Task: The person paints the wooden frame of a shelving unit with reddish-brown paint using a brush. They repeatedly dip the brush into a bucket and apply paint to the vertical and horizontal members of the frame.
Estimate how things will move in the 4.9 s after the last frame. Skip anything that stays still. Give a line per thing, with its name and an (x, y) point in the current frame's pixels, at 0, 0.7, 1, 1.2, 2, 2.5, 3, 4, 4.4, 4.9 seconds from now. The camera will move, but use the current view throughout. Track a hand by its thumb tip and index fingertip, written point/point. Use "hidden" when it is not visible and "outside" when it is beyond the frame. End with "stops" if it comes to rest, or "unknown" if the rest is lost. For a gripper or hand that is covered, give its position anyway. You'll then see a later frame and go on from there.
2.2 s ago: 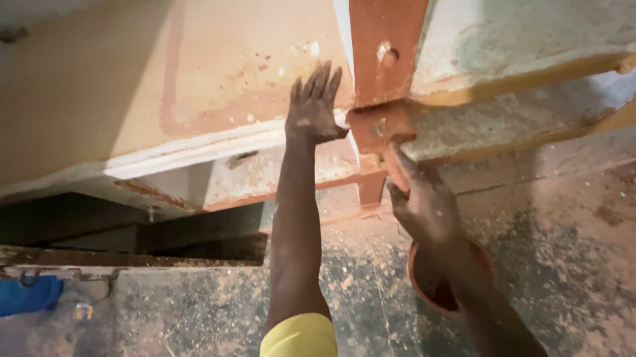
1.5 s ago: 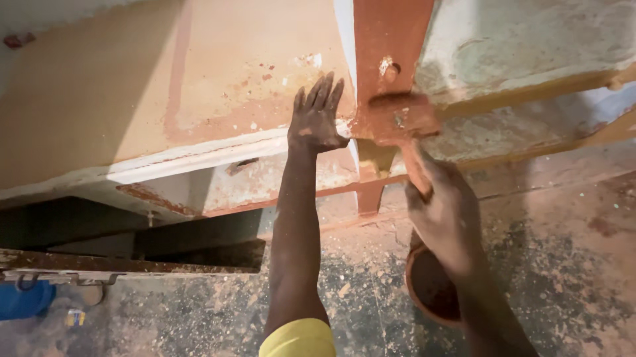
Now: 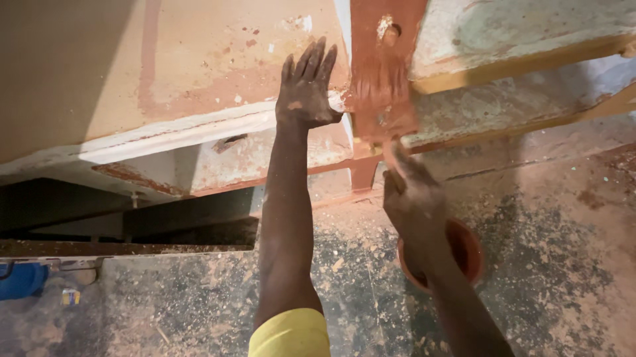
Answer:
wide paint brush: (387, 127) (391, 116) (384, 150) (378, 154) (380, 169) (362, 146) (374, 129) (357, 154) (368, 124) (361, 156)
left hand: (349, 115)/(331, 46) (346, 113)/(329, 44) (336, 115)/(328, 48) (335, 117)/(322, 51) (331, 107)/(322, 73) (328, 111)/(308, 62) (305, 111)/(301, 64) (308, 113)/(305, 62) (311, 107)/(307, 62) (312, 108)/(311, 65)
right hand: (381, 175)/(384, 152) (389, 172)/(402, 143) (387, 185)/(393, 167) (382, 190)/(389, 170) (387, 207)/(399, 183) (387, 181)/(369, 159) (398, 175)/(380, 152) (387, 177)/(362, 163) (398, 157)/(379, 143) (390, 184)/(377, 160)

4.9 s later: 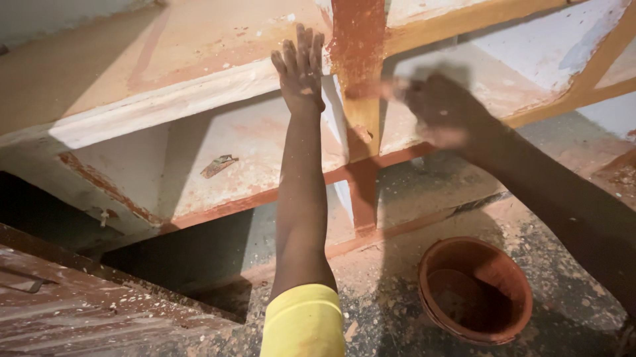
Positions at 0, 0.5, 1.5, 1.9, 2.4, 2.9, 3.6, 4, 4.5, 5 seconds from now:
wide paint brush: (378, 90) (388, 126) (479, 308) (466, 312) (469, 286) (435, 137) (367, 105) (357, 138) (369, 88) (365, 113)
left hand: (315, 89)/(315, 27) (317, 99)/(316, 36) (415, 331)/(405, 300) (402, 325)/(387, 298) (350, 275)/(341, 249) (224, 86)/(198, 52) (238, 115)/(219, 48) (255, 124)/(230, 81) (288, 109)/(277, 66) (302, 116)/(290, 74)
right hand: (415, 121)/(396, 96) (428, 140)/(407, 123) (485, 310)/(481, 297) (461, 307)/(468, 312) (504, 275)/(503, 274) (508, 193)/(498, 187) (399, 164)/(403, 155) (375, 173)/(380, 160) (400, 106)/(391, 104) (383, 133)/(376, 128)

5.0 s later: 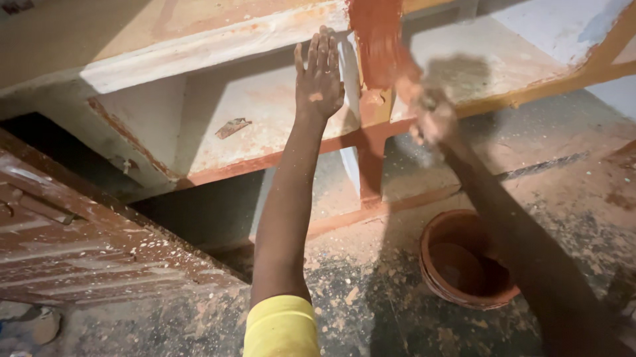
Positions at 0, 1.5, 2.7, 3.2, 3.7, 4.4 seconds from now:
wide paint brush: (399, 74) (392, 145) (393, 193) (421, 163) (423, 119) (424, 154)
left hand: (337, 79)/(330, 37) (347, 172)/(337, 142) (368, 227)/(356, 207) (364, 203)/(354, 183) (355, 147)/(343, 128) (349, 154)/(347, 127)
right hand: (416, 93)/(409, 90) (411, 195)/(405, 170) (406, 218)/(408, 205) (441, 198)/(441, 180) (440, 154)/(443, 141) (446, 175)/(444, 164)

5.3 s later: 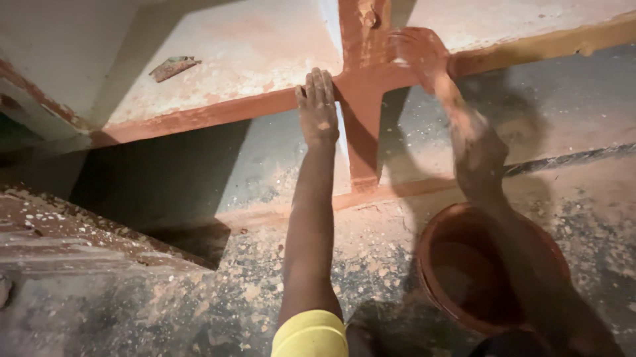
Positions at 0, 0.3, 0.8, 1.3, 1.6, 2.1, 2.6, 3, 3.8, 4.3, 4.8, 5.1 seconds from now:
wide paint brush: (437, 74) (380, 89) (415, 74) (374, 103) (404, 86) (413, 90) (379, 91) (377, 90) (391, 89) (352, 35) (340, 116) (310, 28)
left hand: (328, 107)/(323, 72) (334, 102)/(323, 71) (332, 95)/(325, 64) (327, 101)/(324, 68) (329, 99)/(323, 68) (330, 99)/(325, 67) (329, 104)/(326, 70) (329, 100)/(326, 67) (370, 116)/(353, 104) (350, 80)/(338, 61) (332, 135)/(324, 136) (300, 49)/(287, 58)
right hand: (453, 129)/(460, 115) (394, 150)/(396, 127) (427, 139)/(436, 117) (401, 153)/(403, 132) (414, 154)/(418, 131) (416, 150)/(423, 133) (396, 146)/(400, 128) (396, 144)/(398, 124) (404, 157)/(411, 134) (377, 190)/(399, 150) (375, 220)/(378, 191) (394, 182)/(398, 151)

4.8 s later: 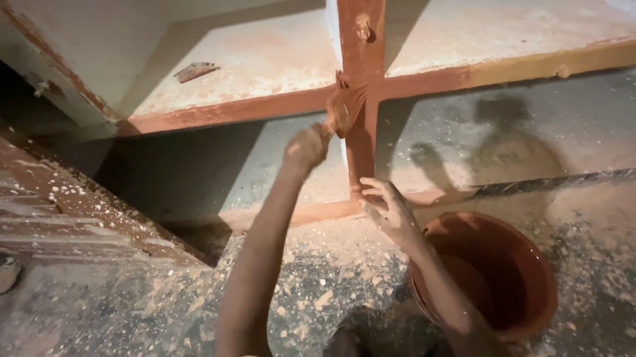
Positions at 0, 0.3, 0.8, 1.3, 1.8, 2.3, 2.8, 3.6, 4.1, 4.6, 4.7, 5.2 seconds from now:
wide paint brush: (338, 114) (312, 30) (337, 111) (315, 41) (362, 109) (400, 65) (458, 21) (404, 75) (417, 27) (444, 22) (409, 42) (487, 268)
left hand: (329, 130)/(322, 132) (302, 47)/(291, 55) (330, 118)/(327, 123) (306, 65)/(293, 56) (352, 127)/(361, 142) (359, 120)/(350, 117) (351, 118)/(342, 113) (344, 114)/(336, 108) (347, 115)/(339, 108) (348, 119)/(341, 113) (350, 121)/(342, 114) (391, 199)/(388, 189)
right hand: (360, 203)/(364, 177) (373, 160)/(377, 132) (369, 182)/(370, 159) (367, 188)/(370, 163) (372, 130)/(367, 136) (409, 101)/(406, 91) (448, 22)/(451, 9) (427, 82)/(421, 66) (439, 55)/(440, 47) (435, 44)/(429, 29) (427, 72)/(418, 58) (487, 255)/(498, 258)

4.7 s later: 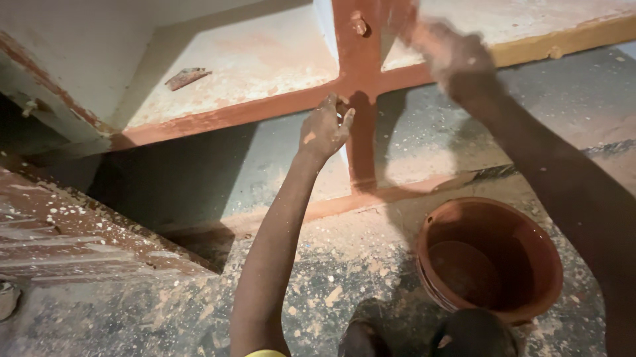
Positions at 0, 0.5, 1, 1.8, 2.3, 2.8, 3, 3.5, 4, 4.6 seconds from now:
wide paint brush: (409, 28) (492, 248) (500, 256) outside outside outside outside outside outside outside
left hand: (352, 111)/(343, 105) (394, 187)/(390, 177) (462, 232)/(455, 224) outside/(624, 237) outside outside outside outside outside outside
right hand: (429, 58)/(419, 45) (491, 235)/(502, 238) (509, 252)/(509, 253) outside outside outside outside outside outside outside

